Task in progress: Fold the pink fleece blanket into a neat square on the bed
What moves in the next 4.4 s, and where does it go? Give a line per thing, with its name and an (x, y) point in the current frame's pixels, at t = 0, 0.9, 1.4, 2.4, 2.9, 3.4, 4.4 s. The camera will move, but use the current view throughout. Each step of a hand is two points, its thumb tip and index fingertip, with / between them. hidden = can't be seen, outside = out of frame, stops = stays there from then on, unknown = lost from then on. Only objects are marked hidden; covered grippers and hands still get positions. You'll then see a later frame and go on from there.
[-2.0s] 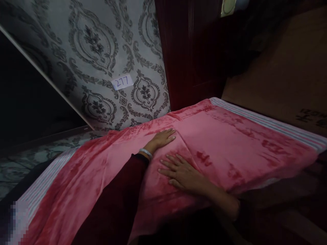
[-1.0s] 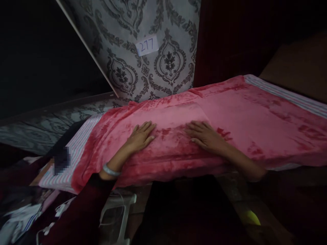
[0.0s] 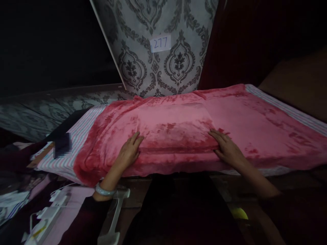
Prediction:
folded pink fleece blanket: (176, 126) (179, 133) (180, 133) (179, 136) (177, 135) (179, 122) (174, 125)
left hand: (136, 151)/(144, 138) (147, 106)/(145, 108) (152, 105)/(146, 105) (152, 113)/(150, 112) (150, 111)/(146, 113) (141, 89)/(140, 91) (135, 137)/(132, 141)
right hand: (214, 148)/(206, 132) (206, 102)/(205, 107) (205, 106)/(207, 102) (198, 108)/(198, 108) (202, 105)/(204, 108) (213, 81)/(217, 82) (214, 135)/(212, 134)

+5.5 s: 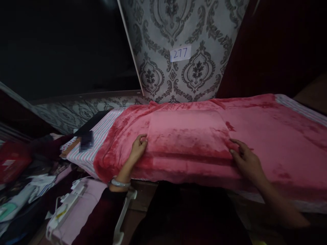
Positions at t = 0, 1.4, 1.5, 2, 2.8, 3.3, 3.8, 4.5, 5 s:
left hand: (148, 140)/(148, 137) (165, 118)/(158, 115) (168, 121)/(162, 116) (186, 160)/(190, 146) (167, 154)/(167, 141) (167, 157)/(167, 144) (166, 154)/(165, 143) (207, 165)/(207, 149) (206, 164)/(207, 149)
right hand: (231, 150)/(230, 142) (198, 120)/(199, 115) (198, 120)/(199, 115) (176, 126)/(172, 120) (159, 133)/(154, 126) (156, 121)/(154, 117) (165, 123)/(163, 116) (190, 128)/(185, 120) (196, 116)/(195, 111)

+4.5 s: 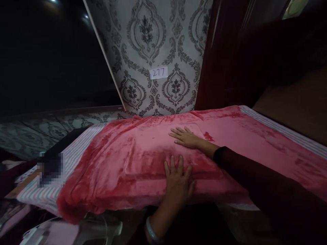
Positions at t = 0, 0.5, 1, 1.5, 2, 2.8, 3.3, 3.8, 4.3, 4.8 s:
left hand: (194, 182)/(192, 164) (193, 180)/(191, 164) (220, 182)/(213, 162) (213, 186)/(217, 174) (177, 147)/(181, 142) (168, 135)/(166, 128) (157, 148)/(161, 140) (148, 133)/(149, 129) (145, 148)/(148, 141) (140, 154)/(140, 144)
right hand: (174, 142)/(169, 135) (179, 130)/(178, 124) (184, 136)/(180, 130) (184, 131)/(182, 126) (168, 166)/(159, 159) (169, 165)/(160, 158) (142, 179)/(133, 170) (144, 178)/(134, 171) (144, 179)/(134, 172) (167, 177)/(159, 164)

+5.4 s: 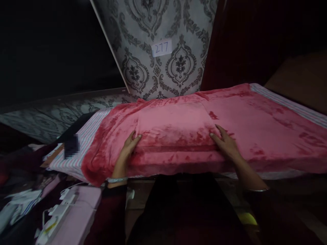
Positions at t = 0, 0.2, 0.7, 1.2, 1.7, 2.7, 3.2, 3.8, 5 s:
right hand: (209, 133)/(213, 126) (211, 134)/(213, 125) (216, 136)/(216, 127) (199, 147)/(196, 134) (200, 149)/(199, 134) (145, 139)/(137, 133) (141, 121)/(139, 117) (143, 124)/(140, 118) (169, 114)/(166, 109)

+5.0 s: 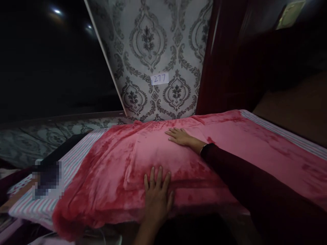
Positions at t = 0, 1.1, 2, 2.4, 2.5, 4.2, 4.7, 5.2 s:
folded pink fleece blanket: (171, 154) (171, 154) (177, 158) (176, 158) (177, 157) (184, 151) (179, 159) (177, 159)
left hand: (169, 189)/(170, 173) (214, 193)/(211, 173) (134, 187)/(135, 167) (131, 184)/(137, 167) (131, 184)/(136, 167) unknown
right hand: (168, 140)/(166, 133) (190, 132)/(190, 125) (223, 182)/(219, 158) (222, 180)/(214, 161) (222, 180)/(214, 161) (222, 101)/(218, 104) unknown

